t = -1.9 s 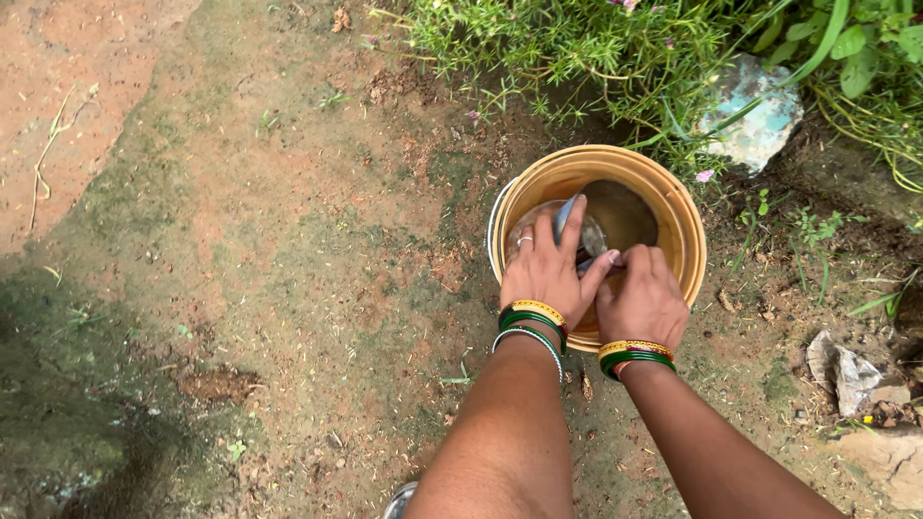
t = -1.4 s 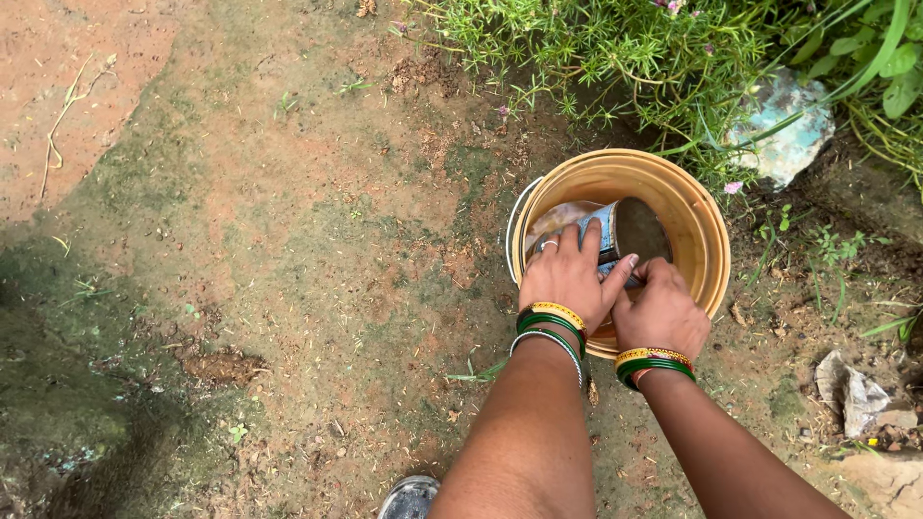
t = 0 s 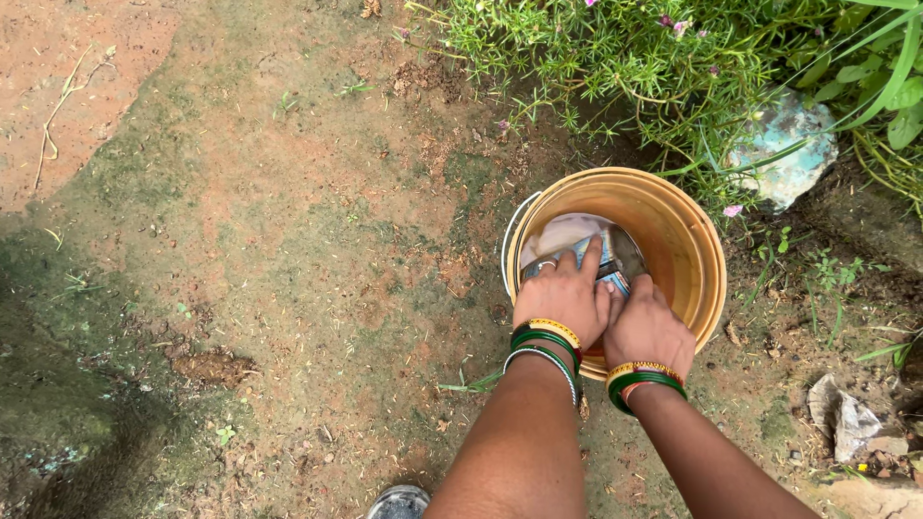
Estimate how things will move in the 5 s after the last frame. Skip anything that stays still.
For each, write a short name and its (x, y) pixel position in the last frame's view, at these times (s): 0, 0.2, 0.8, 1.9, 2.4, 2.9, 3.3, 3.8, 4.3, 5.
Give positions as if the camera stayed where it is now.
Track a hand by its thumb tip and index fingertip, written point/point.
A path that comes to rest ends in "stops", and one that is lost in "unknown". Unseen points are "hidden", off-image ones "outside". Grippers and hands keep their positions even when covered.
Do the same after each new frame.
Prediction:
tin can with blue label: (606, 262) (616, 262) (625, 264) (674, 279) (677, 278) outside hidden hidden hidden hidden
left hand: (606, 287)/(593, 234) (591, 287)/(599, 227) (600, 302)/(606, 239) (654, 330)/(634, 278) (645, 331)/(630, 300) outside unknown
right hand: (616, 289)/(636, 301) (616, 290)/(641, 295) (620, 297)/(641, 303) (670, 317)/(687, 311) (672, 334)/(690, 323) outside unknown

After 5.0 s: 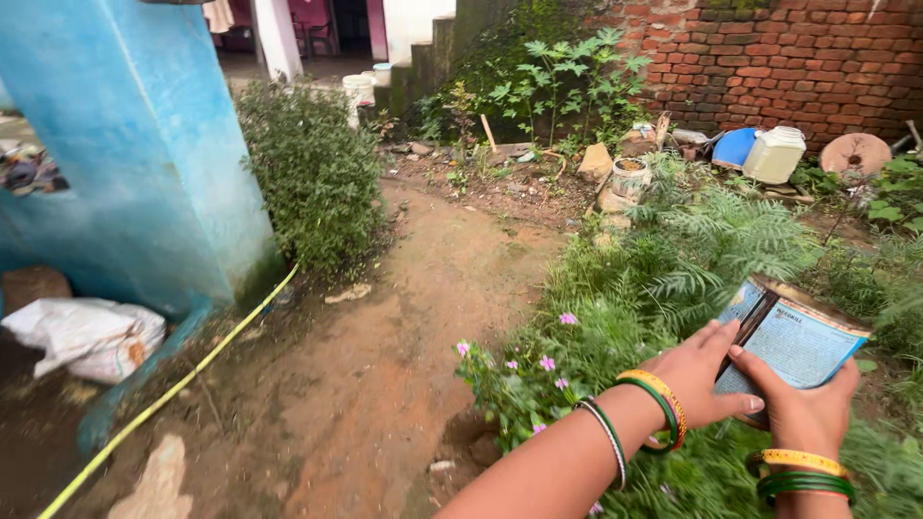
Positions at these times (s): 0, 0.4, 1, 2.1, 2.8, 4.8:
tin can with blue label: (783, 350) (680, 299) (574, 254) (566, 196) (623, 198) (717, 156)
left hand: (757, 410)/(728, 319) (643, 349)/(637, 279) (514, 308)/(545, 256) (512, 227)/(549, 199) (561, 206)/(588, 197) (666, 157)/(682, 153)
right hand: (743, 358)/(827, 355) (648, 300)/(721, 297) (560, 257)/(618, 258) (567, 201)/(579, 204) (637, 215)/(643, 224) (724, 178)/(740, 179)

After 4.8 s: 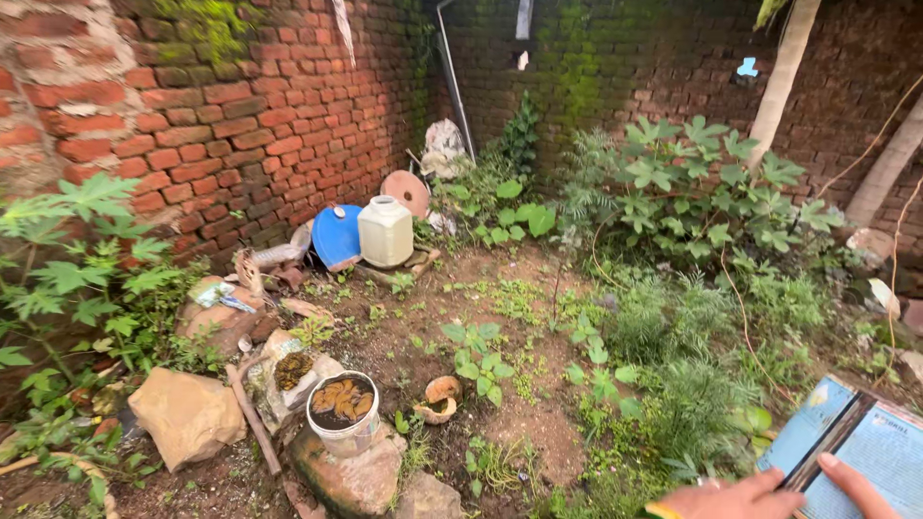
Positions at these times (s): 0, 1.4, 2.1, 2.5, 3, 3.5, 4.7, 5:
tin can with blue label: (854, 457) hidden (850, 358) (793, 323) (698, 277) (637, 281) (629, 303) (625, 307)
left hand: outside/(802, 492) (789, 506)/(821, 486) (775, 458)/(779, 385) (747, 392)/(724, 323) (678, 317)/(652, 276) (625, 316)/(607, 282) (618, 324)/(611, 315) (614, 322)/(611, 316)
right hand: (822, 461)/(830, 443) (818, 420)/(832, 419) (825, 356)/(857, 359) (774, 316)/(831, 321) (685, 278)/(735, 285) (621, 288)/(664, 278) (619, 312)/(646, 310) (618, 317)/(645, 315)

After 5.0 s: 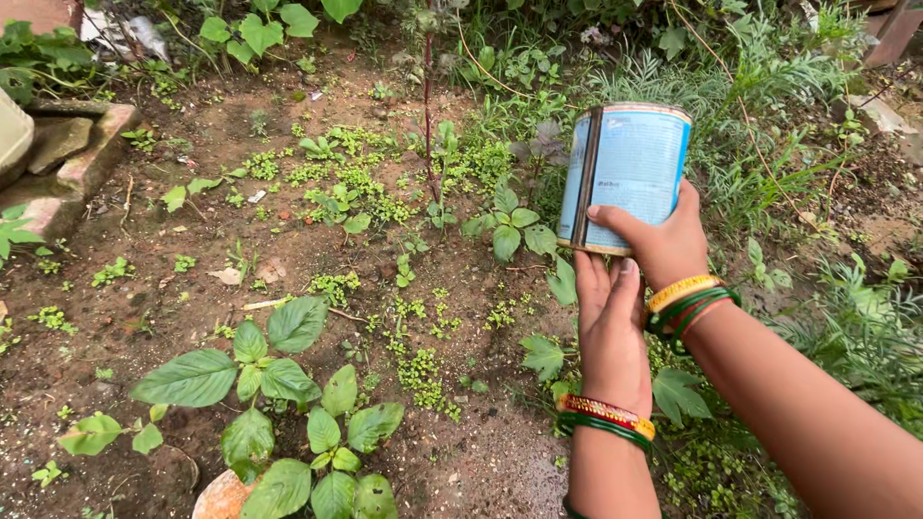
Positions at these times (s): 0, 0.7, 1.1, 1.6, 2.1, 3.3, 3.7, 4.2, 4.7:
tin can with blue label: (623, 179) (620, 171) (618, 172) (614, 175) (613, 172) (628, 154) (620, 158) (627, 150) (630, 141)
left hand: (625, 262)/(587, 222) (644, 263)/(590, 221) (642, 261)/(591, 221) (640, 258)/(589, 219) (645, 256)/(594, 213) (662, 249)/(604, 199) (663, 248)/(607, 197) (666, 242)/(610, 189) (672, 240)/(610, 187)
right hand: (598, 211)/(659, 178) (594, 207)/(654, 181) (594, 204)/(660, 175) (589, 207)/(656, 182) (591, 203)/(659, 177) (606, 184)/(673, 162) (601, 186)/(662, 170) (608, 176)/(673, 154) (605, 178)/(673, 150)

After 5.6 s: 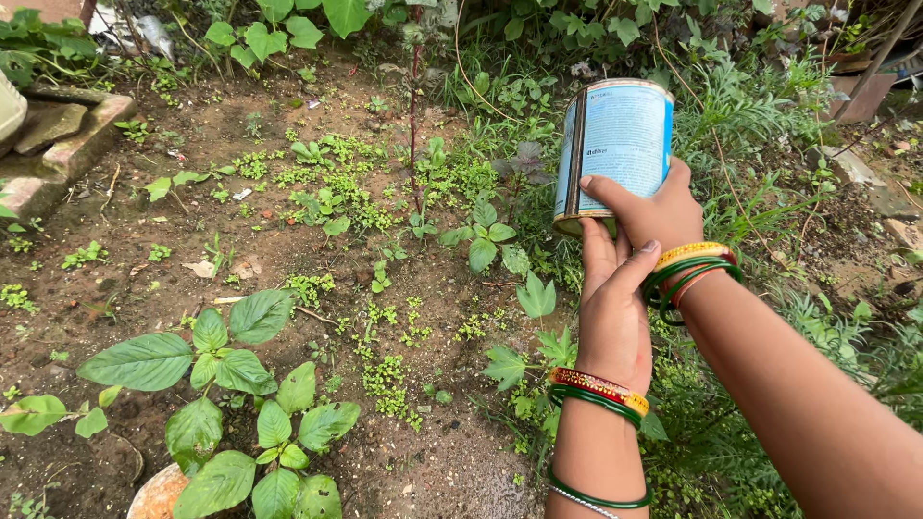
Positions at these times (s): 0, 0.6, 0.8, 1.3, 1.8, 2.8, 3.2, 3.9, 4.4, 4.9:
tin can with blue label: (614, 156) (605, 165) (603, 162) (615, 153) (610, 160) (641, 161) (860, 236) hidden hidden hidden
left hand: (652, 248)/(595, 194) (650, 254)/(591, 194) (650, 268)/(589, 195) (657, 264)/(595, 192) (658, 261)/(596, 197) (671, 293)/(624, 199) (788, 370)/(789, 340) outside unknown
right hand: (591, 188)/(661, 169) (584, 189)/(659, 171) (580, 188)/(657, 171) (591, 181)/(667, 158) (584, 192)/(661, 169) (609, 196)/(689, 176) (742, 292)/outside unknown

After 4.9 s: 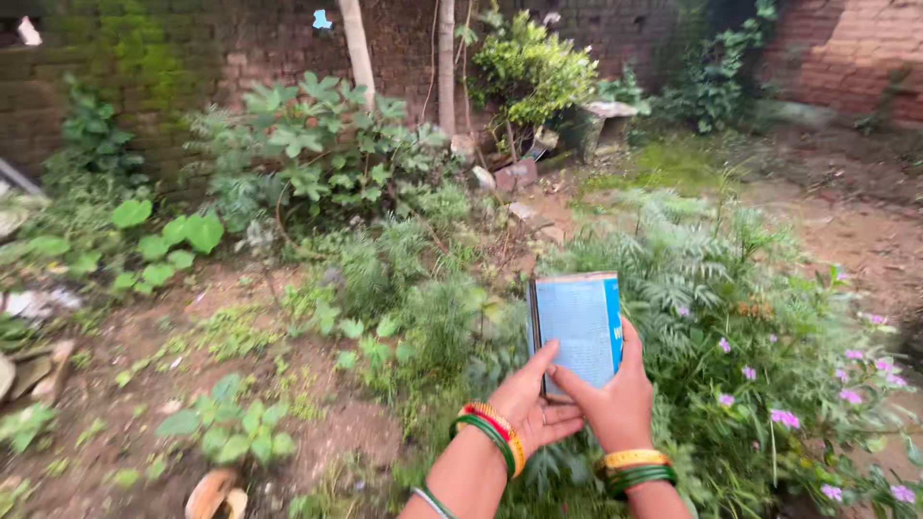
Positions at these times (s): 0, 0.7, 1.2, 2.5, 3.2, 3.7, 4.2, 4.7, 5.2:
tin can with blue label: (575, 334) (750, 431) outside (761, 255) (719, 211) (706, 209) (703, 207) (697, 215) (690, 219)
left hand: (552, 345)/(571, 374) (727, 447)/(709, 453) outside/(891, 435) (766, 247)/(733, 276) (718, 203)/(686, 239) (700, 200)/(676, 235) (699, 201)/(677, 232) (690, 209)/(669, 238) (686, 214)/(664, 245)
right hand: (554, 371)/(619, 321) (737, 483)/(808, 408) outside (788, 280)/(765, 262) (748, 214)/(721, 224) (739, 204)/(713, 224) (733, 205)/(708, 224) (729, 209)/(704, 228) (723, 214)/(698, 229)

